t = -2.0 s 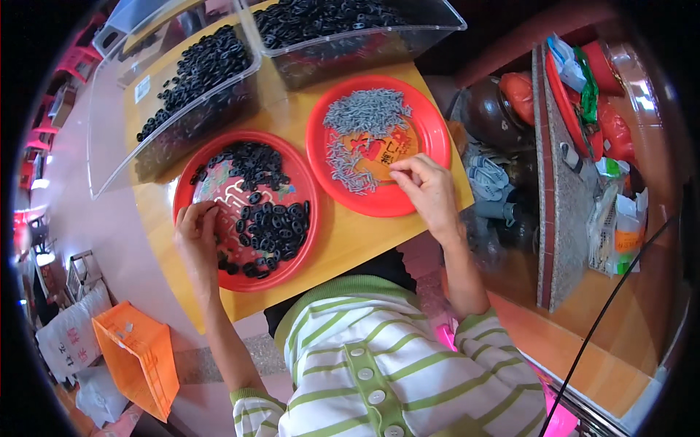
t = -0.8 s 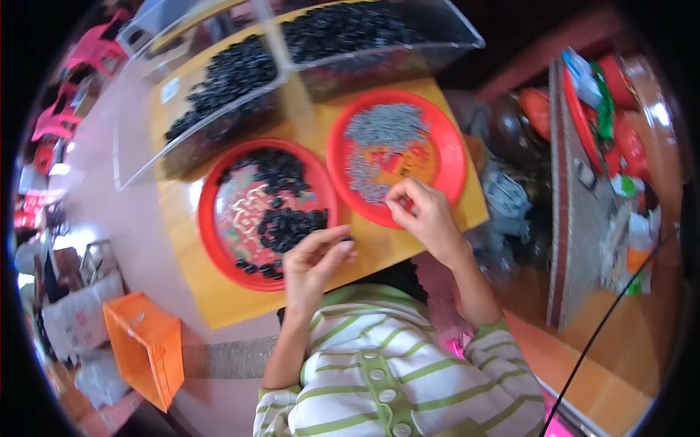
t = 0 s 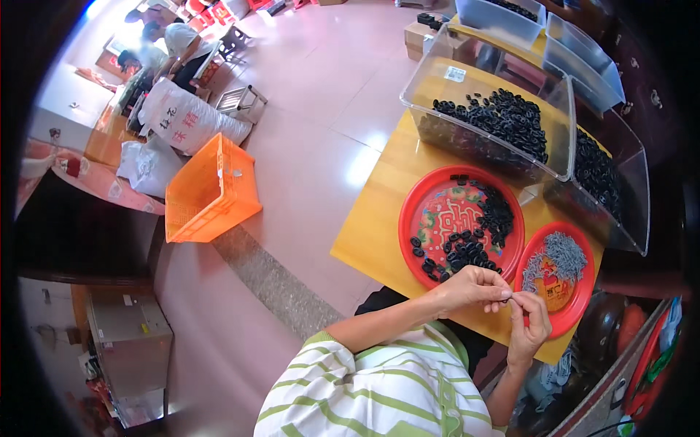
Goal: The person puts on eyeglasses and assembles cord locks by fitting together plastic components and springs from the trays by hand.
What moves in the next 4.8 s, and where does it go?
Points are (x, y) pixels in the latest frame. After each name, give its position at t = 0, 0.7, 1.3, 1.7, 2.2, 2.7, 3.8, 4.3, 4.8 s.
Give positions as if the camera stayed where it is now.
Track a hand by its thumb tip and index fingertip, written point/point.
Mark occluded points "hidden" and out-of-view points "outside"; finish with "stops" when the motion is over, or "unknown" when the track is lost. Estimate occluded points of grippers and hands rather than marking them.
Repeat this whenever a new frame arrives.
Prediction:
black plastic cord lock plunger: (506, 298) (505, 284) (501, 279) (493, 278) (483, 276) (482, 276) (472, 283) (475, 265) (477, 268)
small metal spring: (512, 296) (502, 296) (497, 290) (493, 285) (489, 278) (486, 280) (476, 287) (479, 267) hidden
black oval cord lock housing: hidden hidden hidden hidden hidden hidden (482, 256) (491, 266) (486, 270)
left hand: (507, 291)/(508, 295) (499, 281)/(503, 279) (494, 279)/(498, 272) (484, 272)/(489, 269) (478, 275)/(485, 274) (478, 277)/(485, 277) (469, 282)/(474, 281) (471, 266)/(476, 264) (474, 271)/(478, 266)
right hand: (515, 302)/(519, 297) (505, 301)/(509, 297) (498, 302)/(502, 297) (488, 297)/(493, 289) (496, 284)/(497, 277) (492, 285)/(495, 280) (486, 261)/(490, 255) (496, 272)/(494, 260) (492, 277)/(490, 266)

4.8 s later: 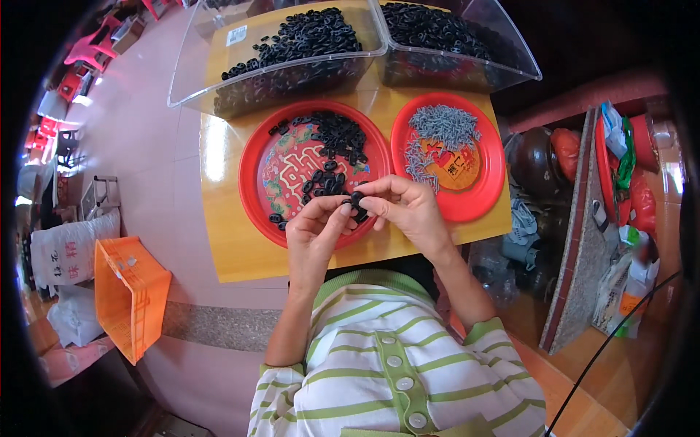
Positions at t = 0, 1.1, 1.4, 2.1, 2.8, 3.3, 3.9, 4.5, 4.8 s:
black oval cord lock housing: (358, 199) (358, 198) (363, 209) (366, 206) (360, 201) (362, 205) (474, 48) hidden hidden
left hand: (344, 208)/(348, 200) (339, 201)/(346, 192) (350, 216)/(353, 201) (356, 212)/(356, 204) (347, 207)/(347, 196) (349, 209)/(350, 202) (315, 180)/(317, 170) (325, 181)/(323, 173) (326, 184)/(323, 176)
right hand: (367, 202)/(359, 191) (359, 211)/(360, 185) (365, 221)/(364, 201) (366, 218)/(366, 197) (364, 214)/(362, 190) (364, 218)/(366, 196) (472, 62)/(476, 48) (445, 175)/(448, 170) (438, 174)/(441, 171)

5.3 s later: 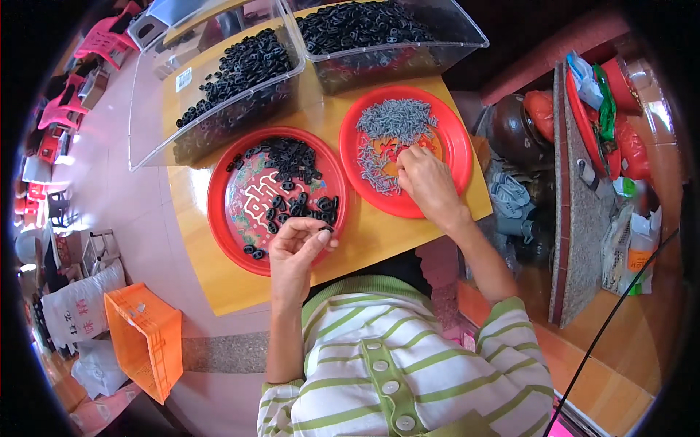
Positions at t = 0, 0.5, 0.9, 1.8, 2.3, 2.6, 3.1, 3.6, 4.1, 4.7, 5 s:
black plastic cord lock plunger: (326, 228) (340, 228) (338, 225) (345, 227) (328, 221) (327, 220) (326, 219) (321, 218) (315, 229) (309, 229) (294, 228)
small metal spring: hidden (403, 169) (406, 171) (393, 187) (334, 225) (333, 221) (332, 216) (326, 219) (320, 229) (315, 229) (312, 226)
left hand: (323, 233)/(318, 227) (337, 231)/(336, 218) (333, 228)/(334, 223) (334, 230)/(339, 223) (324, 226)/(325, 213) (328, 230)/(331, 222) (319, 225)/(325, 219) (317, 225)/(323, 220) (310, 234)/(316, 228) (304, 234)/(308, 233) (294, 231)/(297, 228)
right hand: (406, 172)/(406, 166) (413, 174)/(407, 166) (417, 174)/(411, 170) (403, 190)/(399, 184) (353, 239)/(349, 231) (347, 234)/(341, 226) (344, 216)/(335, 210) (337, 219)/(330, 215) (330, 229)/(325, 224) (316, 203)/(307, 194) (313, 206)/(308, 198)

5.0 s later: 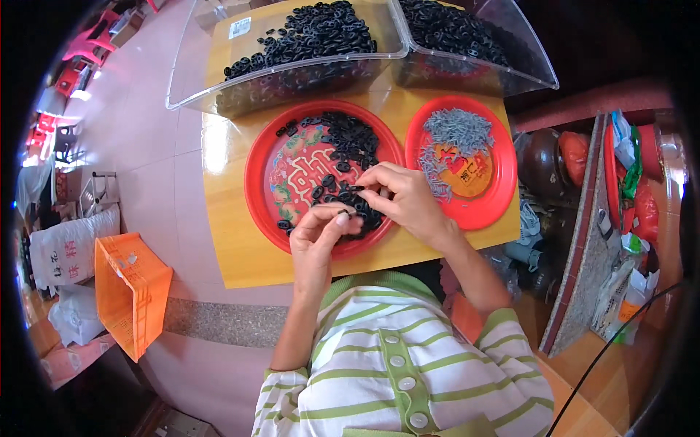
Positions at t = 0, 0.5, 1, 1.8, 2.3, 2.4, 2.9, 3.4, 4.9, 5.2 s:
black plastic cord lock plunger: (343, 213) (354, 209) (361, 209) (358, 202) (359, 201) (359, 201) (362, 201) (367, 201) hidden hidden
black oval cord lock housing: (357, 189) (368, 200) (381, 209) (372, 195) (371, 196) (371, 196) (371, 198) (372, 198) (382, 223) (401, 161)
left hand: (343, 216)/(346, 214) (348, 213)/(352, 204) (356, 212)/(362, 206) (354, 206)/(358, 203) (356, 208)/(358, 203) (357, 207)/(359, 202) (359, 208)/(364, 202) (363, 208)/(369, 200) (375, 230)/(370, 222) (355, 202)/(351, 183)
right hand: (366, 194)/(363, 185) (377, 207)/(370, 193) (392, 214)/(387, 200) (385, 201)/(379, 189) (383, 203)/(378, 189) (384, 203)/(379, 189) (384, 205)/(380, 192) (383, 207)/(380, 196) (392, 232)/(387, 219) (411, 169)/(413, 149)

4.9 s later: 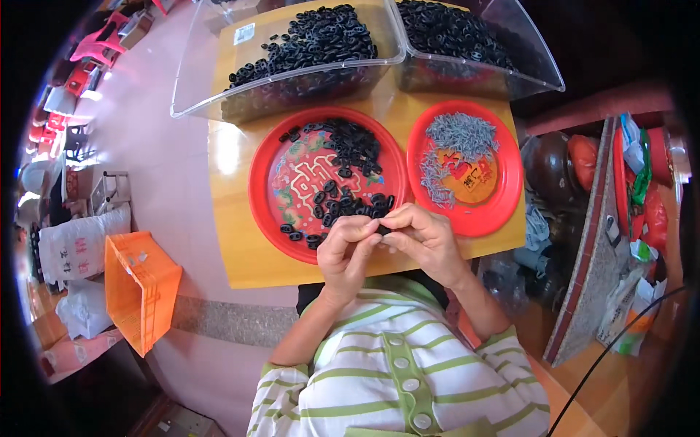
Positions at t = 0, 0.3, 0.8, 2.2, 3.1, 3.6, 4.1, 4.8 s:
black oval cord lock housing: (383, 229) (400, 168) hidden hidden hidden hidden hidden hidden
black plastic cord lock plunger: hidden hidden hidden (358, 216) (356, 215) (357, 221) (349, 227) (348, 227)
small metal spring: hidden hidden hidden (377, 217) (361, 214) (362, 221) (356, 228) (355, 229)
left hand: (376, 236)/(371, 227) (356, 208)/(353, 189) (340, 195)/(343, 184) (353, 223)/(359, 212) (353, 221)/(357, 211) (353, 225)/(358, 219) (346, 230)/(352, 224) (345, 232)/(350, 226)
right hand: (392, 238)/(387, 225) (410, 176)/(412, 156) (496, 97)/(500, 87) (394, 220)/(388, 216) (372, 216)/(368, 210) (373, 222)/(368, 217) (351, 191)/(345, 183) (341, 194)/(342, 184)

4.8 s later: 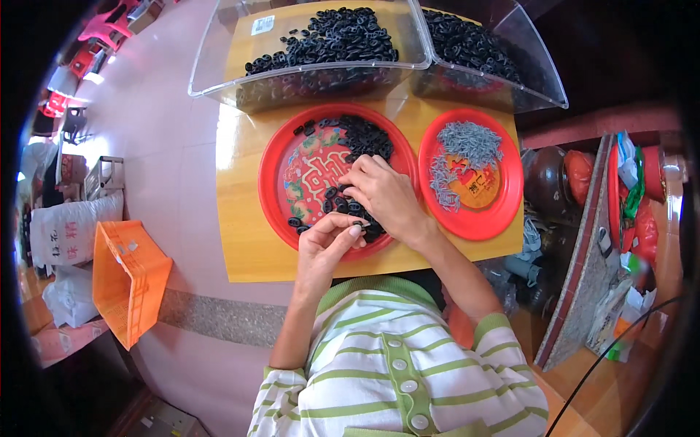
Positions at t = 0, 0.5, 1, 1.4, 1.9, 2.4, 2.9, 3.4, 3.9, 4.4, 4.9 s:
black plastic cord lock plunger: (359, 224) (351, 222) (357, 215) (363, 210) (367, 212) (370, 213) (371, 212) (368, 210) (371, 206) (369, 199) hidden
small metal spring: (365, 226) (357, 223) (365, 216) (371, 211) hidden hidden hidden hidden hidden hidden hidden
black oval cord lock housing: (342, 189) (368, 192) (385, 199) (392, 203) (384, 208) (383, 210) (381, 211) (378, 208) (376, 203) (373, 198) (378, 203)
right hand: (352, 191)/(353, 181) (377, 197)/(378, 188) (395, 207)/(394, 192) (399, 211)/(397, 195) (394, 214)/(387, 198) (394, 213)/(386, 200) (394, 216)/(388, 202) (390, 213)/(384, 200) (389, 208)/(383, 200) (383, 206)/(381, 186) (380, 216)/(387, 193)

